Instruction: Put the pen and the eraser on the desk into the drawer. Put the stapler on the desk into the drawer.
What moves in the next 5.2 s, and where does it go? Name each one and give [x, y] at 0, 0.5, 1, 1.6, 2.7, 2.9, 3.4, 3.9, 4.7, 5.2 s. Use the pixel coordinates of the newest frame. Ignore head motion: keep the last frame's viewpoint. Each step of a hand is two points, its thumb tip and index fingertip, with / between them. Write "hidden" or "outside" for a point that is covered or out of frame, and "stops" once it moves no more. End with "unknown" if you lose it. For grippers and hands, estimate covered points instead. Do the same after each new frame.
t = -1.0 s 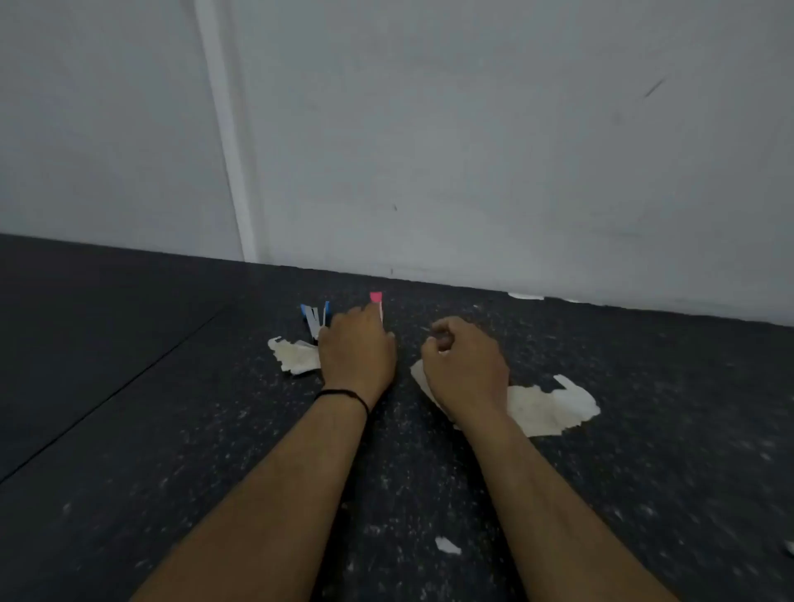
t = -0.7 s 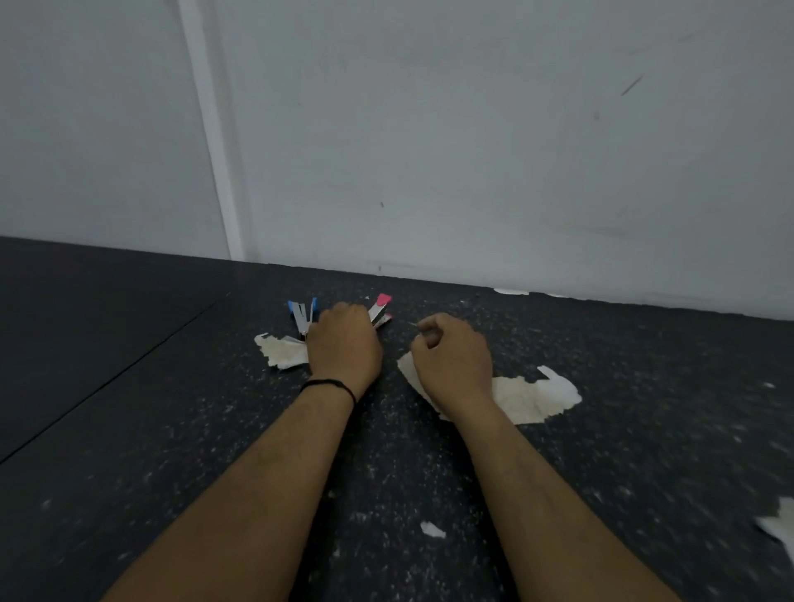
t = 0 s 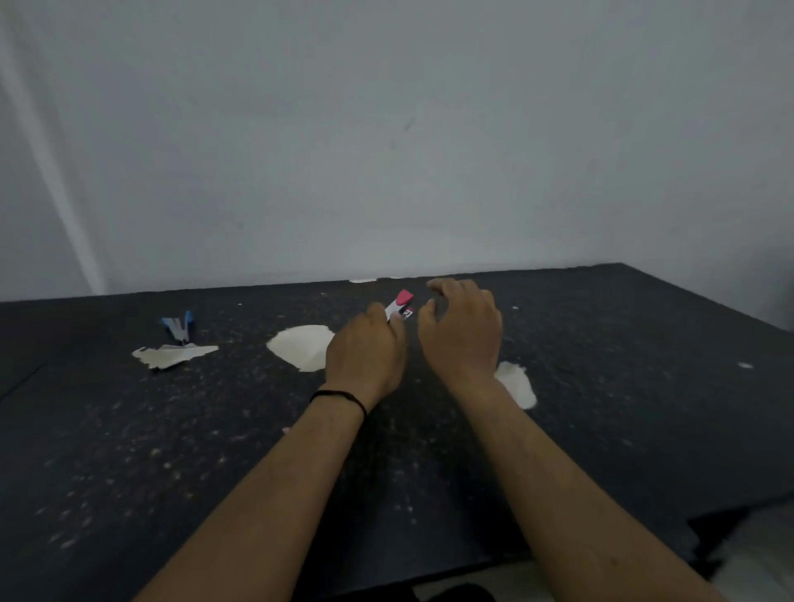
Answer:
pink stapler: [397, 308] [692, 384] outside outside outside outside outside outside hidden hidden
left hand: [393, 309]/[388, 323] [704, 393]/[675, 406] outside outside outside outside outside outside [365, 349]/[354, 326] [217, 326]/[199, 311]
right hand: [435, 305]/[433, 284] [764, 392]/[745, 360] outside outside outside outside outside outside [419, 335]/[419, 307] [277, 321]/[278, 301]

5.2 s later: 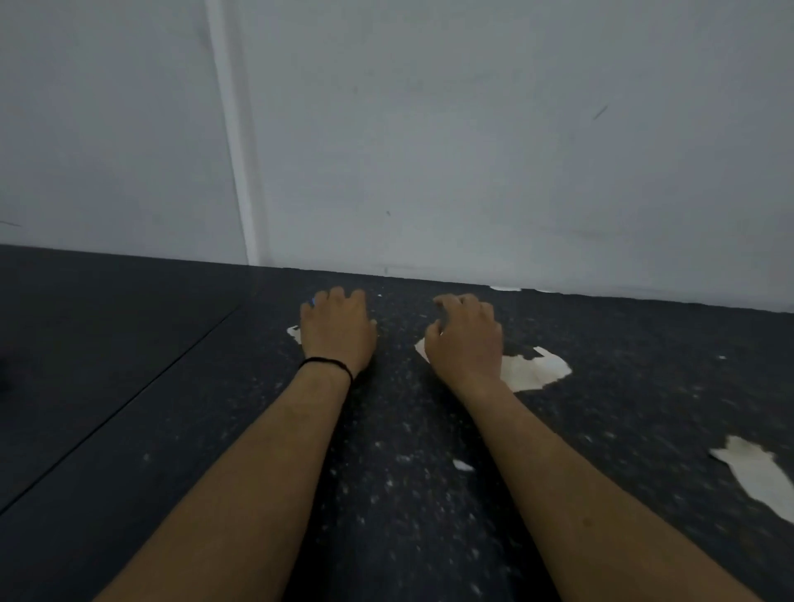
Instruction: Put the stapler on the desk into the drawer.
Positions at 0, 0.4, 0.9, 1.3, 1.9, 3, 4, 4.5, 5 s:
blue stapler: [350, 311] [352, 303] [417, 314] [437, 321] outside hidden hidden hidden hidden
left hand: [373, 319]/[356, 299] [337, 314]/[341, 312] [401, 321]/[411, 311] [414, 311]/[424, 310] [683, 417]/[669, 393] outside outside outside outside
right hand: [438, 326]/[438, 303] [432, 319]/[429, 317] [429, 334]/[437, 299] [440, 328]/[440, 323] [753, 415]/[752, 432] outside outside outside outside

